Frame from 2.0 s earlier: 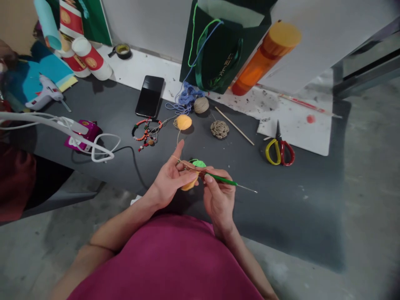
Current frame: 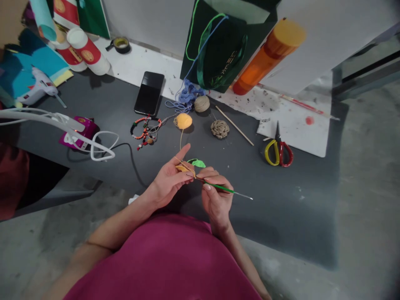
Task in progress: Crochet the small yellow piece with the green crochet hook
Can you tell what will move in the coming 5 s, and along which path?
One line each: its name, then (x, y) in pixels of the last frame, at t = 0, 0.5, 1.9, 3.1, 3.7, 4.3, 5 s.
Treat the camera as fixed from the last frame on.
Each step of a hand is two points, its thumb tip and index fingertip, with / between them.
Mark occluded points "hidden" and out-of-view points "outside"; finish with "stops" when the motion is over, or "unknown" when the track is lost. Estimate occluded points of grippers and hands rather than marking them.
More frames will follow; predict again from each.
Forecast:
green crochet hook: (221, 187) (224, 187) (239, 189) (227, 198) (239, 183) (230, 180) (226, 180)
small yellow crochet piece: (184, 169) (188, 167) (183, 169) (191, 176) (187, 173) (191, 173) (190, 176)
left hand: (195, 174)/(191, 145) (198, 177)/(183, 139) (195, 174)/(186, 142) (200, 179)/(191, 151) (197, 179)/(190, 147) stops
right hand: (204, 184)/(206, 183) (205, 182)/(206, 181) (214, 181)/(213, 178) (205, 183)/(205, 183) (221, 180)/(218, 179) (212, 177)/(211, 175) (210, 177)/(209, 175)

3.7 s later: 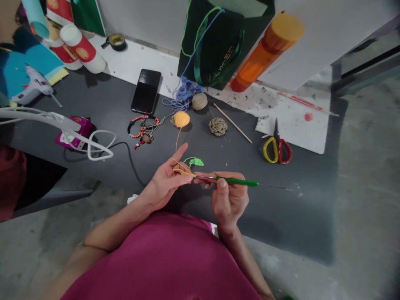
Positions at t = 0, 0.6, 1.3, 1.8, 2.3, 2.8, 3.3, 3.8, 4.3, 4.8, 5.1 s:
green crochet hook: (236, 181) (228, 178) (224, 178) (216, 194) (217, 189) (227, 179) (231, 173) (224, 181) (225, 177) (227, 175) (232, 174)
small yellow crochet piece: (184, 172) (188, 172) (187, 175) (187, 173) (187, 176) (194, 177) (193, 182) (189, 179) (190, 178) (189, 176) (189, 175)
left hand: (194, 177)/(188, 146) (196, 180)/(190, 145) (197, 177)/(188, 144) (199, 179)/(191, 147) (199, 179)/(189, 146) (198, 182)/(195, 151) (196, 187)/(202, 159) (201, 188)/(202, 155) (201, 187)/(202, 155) (200, 182)/(200, 154) (198, 181)/(199, 154)
right hand: (218, 178)/(216, 177) (209, 175)/(208, 173) (207, 175)/(206, 173) (197, 181)/(196, 176) (199, 181)/(198, 177) (210, 177)/(209, 175) (222, 173)/(214, 173) (207, 182)/(205, 180) (211, 178)/(208, 175) (215, 176)/(210, 175) (222, 175)/(217, 173)

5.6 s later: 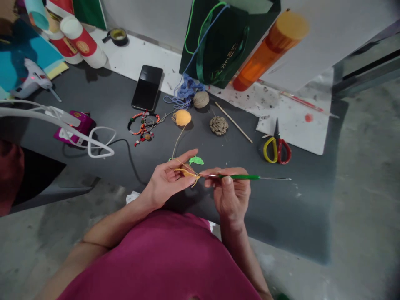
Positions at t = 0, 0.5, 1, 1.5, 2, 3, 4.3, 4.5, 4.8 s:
green crochet hook: (240, 177) (233, 198) (221, 198) (239, 176) (227, 182) (235, 172) (237, 259) (236, 256) (225, 257)
small yellow crochet piece: (189, 172) (186, 178) (189, 174) (189, 174) (197, 176) (192, 181) (188, 224) (191, 222) (187, 222)
yellow yarn ball: (182, 118) (182, 118) (182, 118) (182, 118) (182, 118) (182, 118) (182, 118) (195, 127) (194, 131)
left hand: (198, 179)/(198, 152) (190, 178)/(202, 152) (200, 178)/(198, 152) (199, 179)/(200, 155) (202, 178)/(201, 155) (200, 186)/(207, 166) (198, 212)/(212, 172) (201, 211)/(216, 175) (198, 211)/(213, 183)
right hand: (223, 176)/(220, 174) (207, 187)/(203, 182) (202, 183)/(200, 178) (225, 174)/(219, 173) (208, 179)/(205, 175) (224, 173)/(217, 173) (201, 163)/(195, 162) (210, 163)/(203, 163) (198, 184)/(192, 179)

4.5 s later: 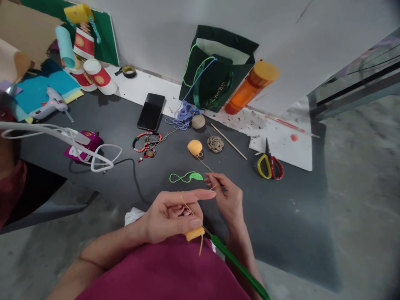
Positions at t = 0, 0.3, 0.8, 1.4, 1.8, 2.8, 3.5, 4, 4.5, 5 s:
green crochet hook: (236, 265) (227, 267) (216, 262) (213, 264) (213, 276) (194, 241) (199, 205) (190, 175) (188, 169) (197, 189)
small yellow crochet piece: (195, 234) (191, 235) (187, 234) (186, 234) (184, 241) (169, 215) (172, 193) (167, 182) (165, 175) (169, 185)
yellow yarn ball: (195, 148) (195, 151) (196, 148) (197, 130) (190, 143) (179, 143) (164, 142) (171, 149) (183, 139) (179, 141)
left hand: (204, 224)/(215, 191) (201, 225)/(213, 197) (200, 227)/(213, 205) (197, 229)/(212, 208) (196, 234)/(210, 210) (178, 208)/(190, 190) (181, 184)/(187, 171) (174, 171)/(175, 158) (174, 166)/(175, 154) (177, 173)/(181, 153)
right hand: (210, 179)/(203, 179) (199, 200)/(193, 195) (224, 163)/(219, 154) (221, 197)/(214, 194) (231, 220)/(223, 214) (177, 154)/(181, 157) (216, 134)/(218, 144) (281, 167)/(278, 181) outside/(380, 230) (200, 186)/(199, 173)

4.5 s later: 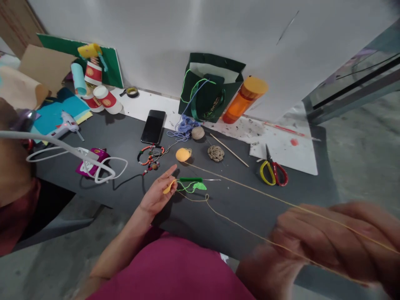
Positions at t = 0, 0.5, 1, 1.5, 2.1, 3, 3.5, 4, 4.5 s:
green crochet hook: (191, 180) (199, 201) (217, 197) (217, 206) (218, 197) (231, 189) (234, 217) (225, 219) (227, 211)
small yellow crochet piece: (169, 187) (173, 197) (191, 194) (186, 195) (190, 196) (189, 197) (185, 194) (187, 201) (189, 196)
left hand: (177, 178)/(177, 165) (180, 185)/(183, 166) (194, 193)/(191, 167) (197, 197)/(188, 166) (199, 201)/(192, 170) (196, 200)/(192, 172) (195, 197)/(188, 171) (192, 198)/(183, 172) (197, 198)/(186, 166)
right hand: outside/(373, 237) (203, 197)/(201, 184) (198, 193)/(199, 192) (198, 199)/(198, 198) (204, 196)/(206, 193) (218, 191)/(214, 192) (208, 205)/(202, 203) (204, 205)/(199, 201) (205, 201)/(204, 199)

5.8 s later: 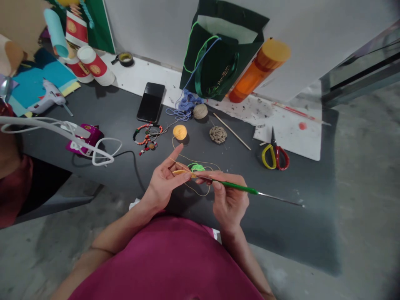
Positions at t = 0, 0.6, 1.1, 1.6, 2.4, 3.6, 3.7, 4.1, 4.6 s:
green crochet hook: (238, 187) (240, 187) (241, 187) (235, 175) (238, 185) (218, 197) (222, 193) (239, 185) (227, 176)
small yellow crochet piece: (184, 172) (184, 173) (185, 173) (187, 174) (184, 174) (188, 176) (189, 176) stops
right hand: (214, 181)/(211, 178) (217, 182)/(213, 179) (217, 181)/(213, 179) (220, 174)/(215, 174) (215, 182)/(211, 180) (198, 183)/(199, 179) (201, 182)/(201, 178) (217, 180)/(215, 176) (213, 173)/(209, 174)

